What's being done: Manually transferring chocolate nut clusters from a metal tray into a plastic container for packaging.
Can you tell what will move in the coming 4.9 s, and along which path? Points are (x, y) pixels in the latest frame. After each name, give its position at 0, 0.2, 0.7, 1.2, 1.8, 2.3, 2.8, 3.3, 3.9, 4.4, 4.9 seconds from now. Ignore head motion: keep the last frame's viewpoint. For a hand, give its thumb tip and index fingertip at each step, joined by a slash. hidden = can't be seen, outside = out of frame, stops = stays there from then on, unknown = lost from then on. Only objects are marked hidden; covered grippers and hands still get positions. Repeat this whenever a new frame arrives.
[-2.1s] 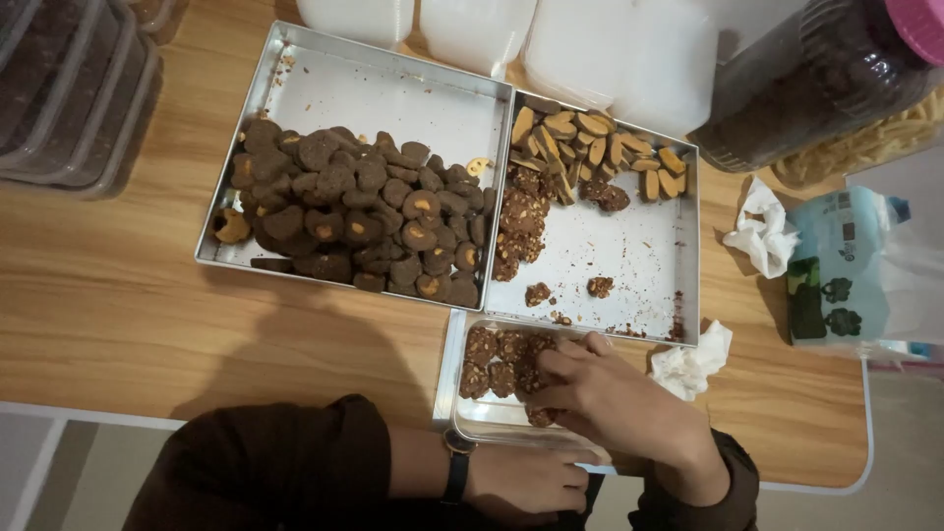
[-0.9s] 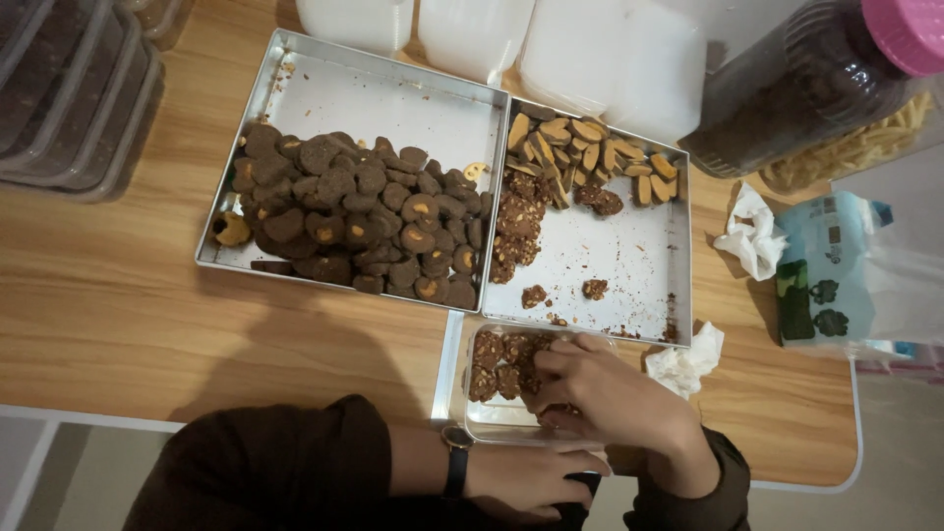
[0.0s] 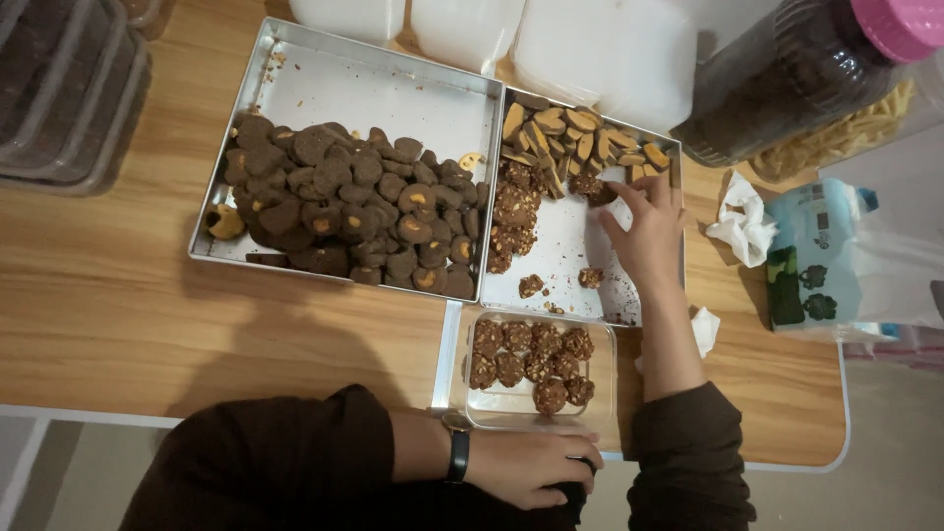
chocolate nut cluster: (602, 193) (605, 197) (606, 226) (534, 372) (517, 391) (523, 396) stops
chocolate nut cluster: (590, 277) (590, 277) (590, 277) (590, 277) (590, 277) (590, 277) (590, 277) (590, 277) (589, 277) (565, 297) (498, 394)
right hand: (601, 212)/(611, 182) (602, 215)/(615, 192) (612, 219)/(618, 216) (531, 385)/(538, 373) (526, 384)/(528, 386) (533, 394)/(515, 390) (525, 407)/(519, 401) (572, 323)/(561, 309) (596, 283)/(597, 272) (583, 298)/(577, 290) (502, 393)/(503, 388)

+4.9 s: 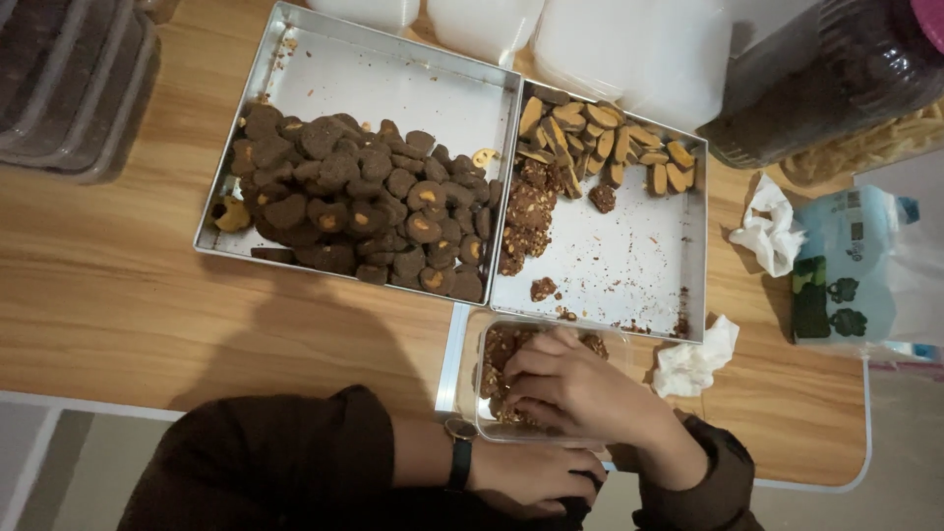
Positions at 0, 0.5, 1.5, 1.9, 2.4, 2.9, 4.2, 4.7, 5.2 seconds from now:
chocolate nut cluster: (543, 289) (543, 289) (490, 396) (489, 392) (515, 378) (504, 393) (492, 386) stops
chocolate nut cluster: hidden hidden hidden hidden hidden hidden (527, 218) (520, 341) (518, 357)
right hand: (509, 408)/(511, 402) (567, 295)/(565, 274) (497, 418)/(493, 407) (496, 411)/(485, 411) (590, 354)/(570, 342) (526, 414)/(507, 415) (520, 237)/(528, 202) (530, 370)/(507, 327) (529, 376)/(503, 351)

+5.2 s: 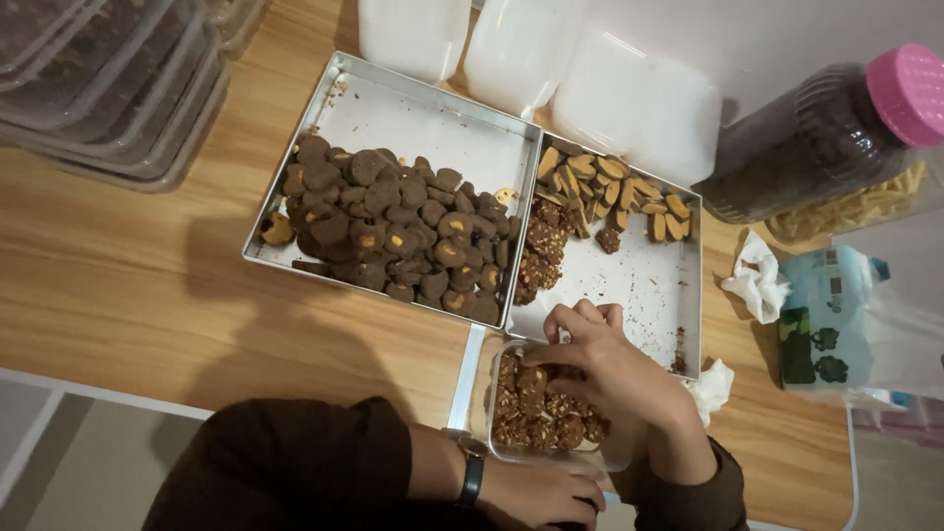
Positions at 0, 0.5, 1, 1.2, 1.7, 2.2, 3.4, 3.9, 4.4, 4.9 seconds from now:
chocolate nut cluster: hidden hidden hidden (544, 278) (544, 278) (547, 280) (566, 379) (564, 374) (563, 377) (559, 382)
right hand: (545, 393)/(522, 368) (537, 397)/(530, 376) (535, 402)/(527, 375) (544, 369)/(529, 330) (532, 299)/(539, 267) (551, 279)/(554, 276) (573, 388)/(579, 390) (574, 386)/(571, 369) (571, 388)/(574, 377) (563, 331)/(560, 321)

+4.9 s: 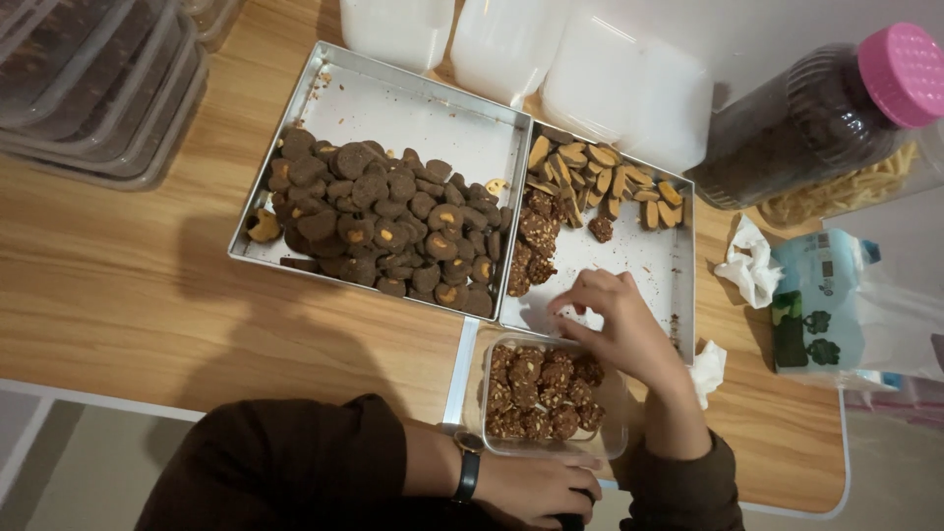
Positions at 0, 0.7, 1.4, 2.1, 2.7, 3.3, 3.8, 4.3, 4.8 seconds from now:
chocolate nut cluster: (518, 283) (520, 290) (587, 371) (583, 371) stops
chocolate nut cluster: (540, 270) (540, 270) (540, 270) (540, 270) (540, 270) (540, 270) (540, 270) (538, 269) (539, 323)
right hand: (555, 323)/(552, 312) (519, 312)/(527, 286) (603, 377)/(588, 371) (591, 362)/(588, 362) (587, 363)/(576, 361) (591, 373)/(597, 378) (575, 328)/(561, 321) (554, 277)/(553, 274) (551, 331)/(548, 318)

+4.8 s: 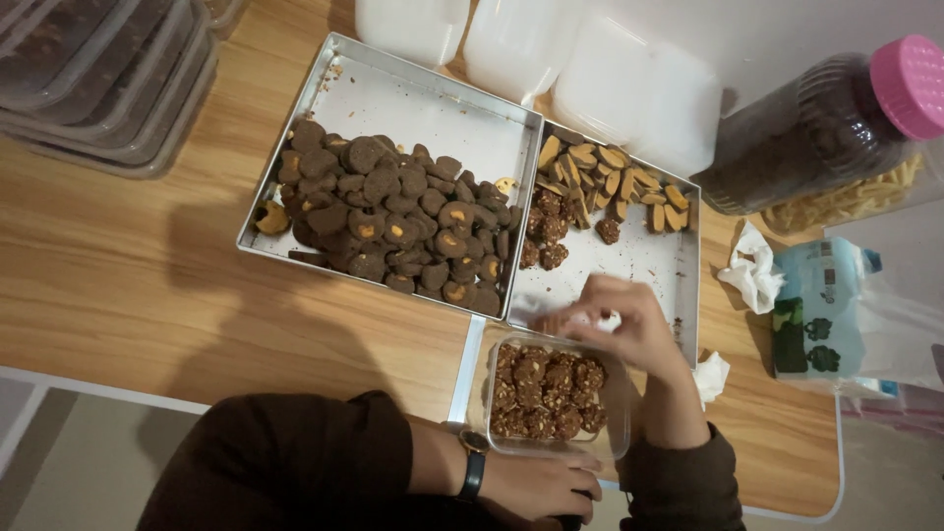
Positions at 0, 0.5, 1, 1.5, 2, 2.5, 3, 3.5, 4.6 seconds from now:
chocolate nut cluster: (549, 323) (524, 394) (525, 399) (519, 403) (521, 407) (520, 392) stops
chocolate nut cluster: hidden hidden hidden hidden hidden (648, 409) (597, 394) (593, 393) (564, 377)
right hand: (562, 332)/(558, 319) (520, 404)/(524, 402) (529, 410)/(524, 402) (527, 418)/(508, 394) (535, 427)/(513, 394) (641, 430)/(649, 390) (593, 409)/(601, 379) (597, 409)/(599, 382) (548, 398)/(557, 345)

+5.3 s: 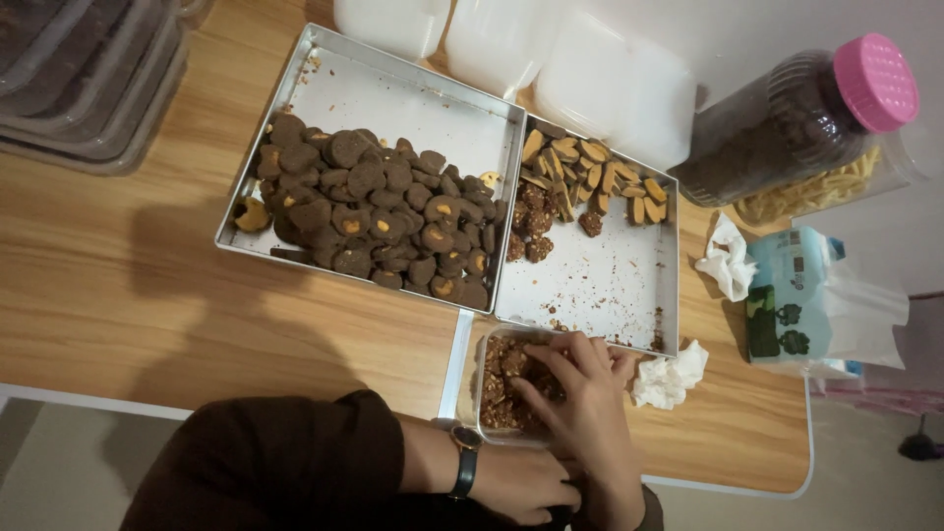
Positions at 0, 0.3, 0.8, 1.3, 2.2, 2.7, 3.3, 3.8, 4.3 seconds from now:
chocolate nut cluster: (590, 223) (590, 223) (590, 223) (590, 223) (587, 353) (582, 420) stops
chocolate nut cluster: (534, 370) (536, 366) (541, 365) (545, 387) stops
right hand: (512, 380)/(529, 351) (517, 372)/(528, 342) (522, 384)/(538, 335) (599, 261)/(598, 223) (587, 371)/(589, 335) (601, 440)/(580, 416) (592, 428)/(578, 418) (589, 428)/(578, 425) (585, 324)/(576, 305)

